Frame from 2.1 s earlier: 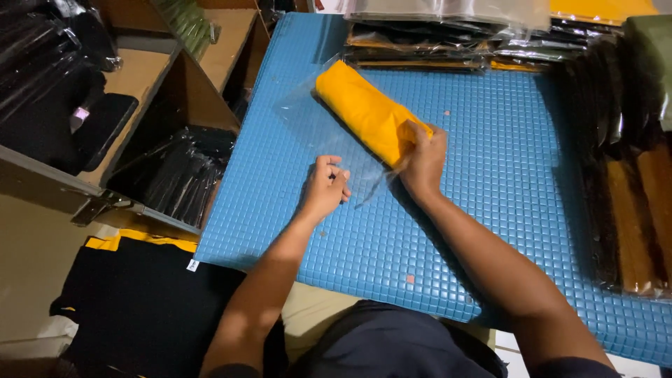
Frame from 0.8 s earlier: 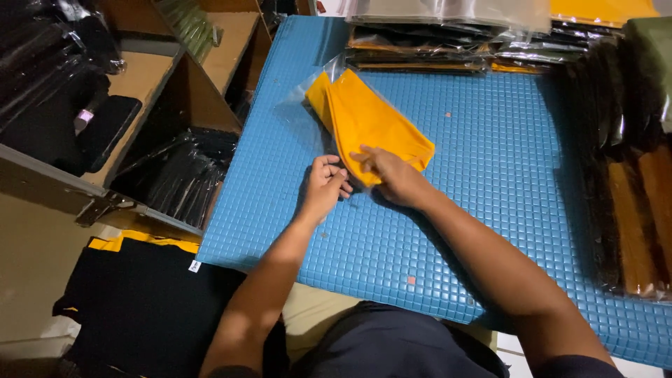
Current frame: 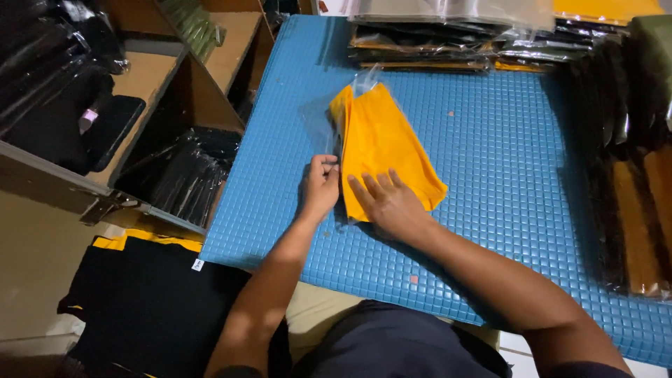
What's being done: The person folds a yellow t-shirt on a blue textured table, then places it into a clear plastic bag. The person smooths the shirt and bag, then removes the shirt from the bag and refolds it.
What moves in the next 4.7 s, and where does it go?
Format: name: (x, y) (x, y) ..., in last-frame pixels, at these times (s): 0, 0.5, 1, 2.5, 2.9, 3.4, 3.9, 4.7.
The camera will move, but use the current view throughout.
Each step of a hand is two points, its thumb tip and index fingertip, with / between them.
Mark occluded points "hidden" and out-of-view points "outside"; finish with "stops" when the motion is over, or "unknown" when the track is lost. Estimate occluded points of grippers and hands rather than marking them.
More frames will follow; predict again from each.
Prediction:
yellow t-shirt: (384, 152) (382, 153) (380, 154) (381, 163) (379, 172) (382, 173) stops
clear plastic bag: (370, 145) (368, 145) (368, 145) (369, 150) (374, 157) (377, 158) stops
right hand: (367, 205)/(347, 180) (375, 198)/(347, 184) (380, 208)/(349, 185) (340, 144)/(341, 117) (347, 141)/(366, 111) (368, 130)/(367, 115) (349, 141)/(348, 120) (349, 158)/(355, 119)

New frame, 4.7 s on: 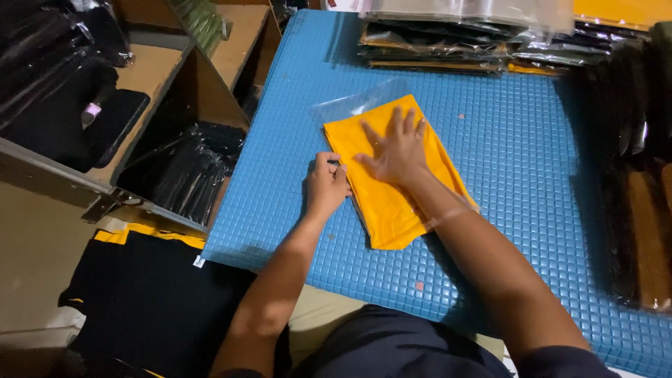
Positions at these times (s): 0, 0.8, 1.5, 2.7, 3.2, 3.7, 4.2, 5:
yellow t-shirt: (392, 173) (391, 164) (390, 152) (370, 127) (371, 130) (372, 135) (373, 135) (399, 158)
clear plastic bag: (388, 160) (391, 158) (391, 148) (373, 133) (374, 137) (375, 140) (376, 141) (400, 165)
left hand: (341, 166)/(338, 160) (380, 232)/(344, 188) (345, 215)/(353, 197) (346, 215)/(354, 197) (344, 213)/(350, 198) (349, 210)/(347, 185) (355, 214)/(349, 181) (376, 230)/(385, 204)
right hand: (356, 160)/(363, 121) (371, 228)/(367, 183) (390, 211)/(377, 175) (380, 171)/(367, 136) (369, 177)/(361, 162) (359, 207)/(379, 154) (352, 212)/(345, 187) (383, 228)/(377, 212)

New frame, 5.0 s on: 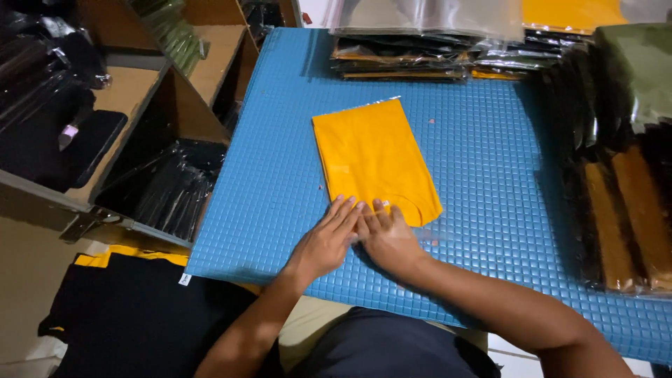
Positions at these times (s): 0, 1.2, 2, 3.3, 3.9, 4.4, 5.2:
yellow t-shirt: (374, 163) (385, 176) (382, 172) (383, 152) stops
clear plastic bag: (376, 170) (387, 185) (384, 182) (382, 161) stops
left hand: (356, 233)/(363, 207) (367, 145)/(350, 118) (375, 180)/(349, 153) (370, 241)/(379, 204) (359, 211)/(364, 204) (363, 210)/(372, 191) (346, 202)/(327, 219)
right hand: (365, 232)/(357, 217) (374, 154)/(378, 114) (403, 172)/(415, 129) (416, 196)/(422, 178) (394, 225)/(393, 215) (369, 265)/(357, 255) (360, 198)/(369, 157)

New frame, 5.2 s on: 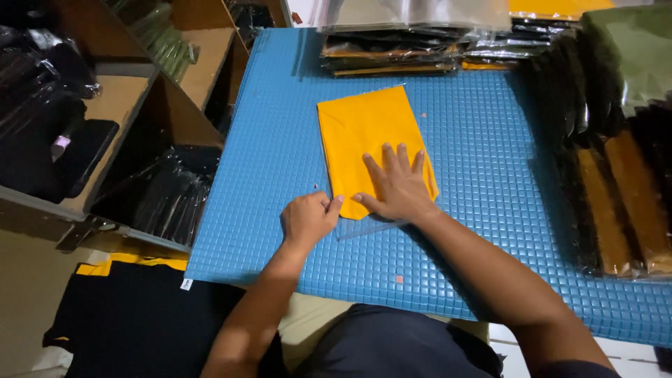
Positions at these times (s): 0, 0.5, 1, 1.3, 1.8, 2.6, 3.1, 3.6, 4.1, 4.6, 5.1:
left hand: (342, 200)/(323, 217) (338, 215)/(337, 225) (336, 216)/(335, 225) (336, 215)/(335, 224) (334, 212)/(334, 223) (312, 165)/(312, 149) (368, 116)/(366, 91) (359, 130)/(337, 103) (366, 148)/(363, 126) (350, 180)/(338, 148) (342, 212)/(331, 166)
right hand: (355, 195)/(363, 153) (371, 212)/(357, 163) (380, 199)/(366, 156) (368, 207)/(347, 181) (366, 214)/(357, 183) (398, 210)/(395, 207) (366, 133)/(370, 96) (366, 142)/(385, 99) (365, 155)/(369, 118) (381, 183)/(383, 135) (399, 201)/(403, 141)

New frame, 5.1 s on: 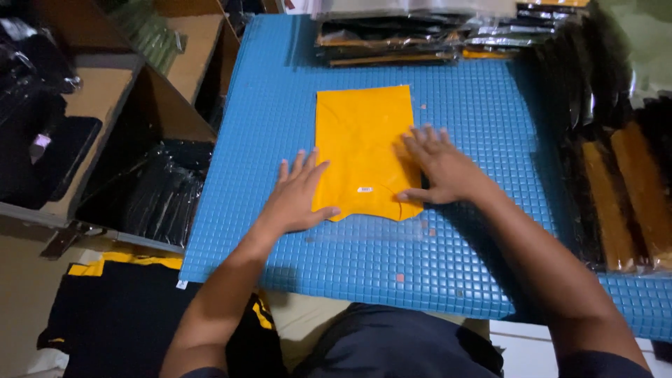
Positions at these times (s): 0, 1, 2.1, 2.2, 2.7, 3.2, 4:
yellow t-shirt: (366, 153) (369, 165) (363, 148) (353, 145) (358, 182) (371, 180) (359, 161)
clear plastic bag: (368, 163) (376, 175) (370, 152) (360, 148) (371, 183) (381, 180) (365, 170)
left hand: (340, 210)/(327, 162) (318, 181)/(331, 157) (286, 153)/(296, 139) (278, 147)/(285, 137) (279, 106)/(284, 105) (361, 160)/(353, 131) (340, 133)/(337, 122)
right hand: (398, 198)/(402, 135) (452, 179)/(439, 165) (398, 227)/(381, 198) (399, 203)/(384, 193) (449, 131)/(427, 106) (385, 159)/(375, 134) (406, 183)/(396, 165)

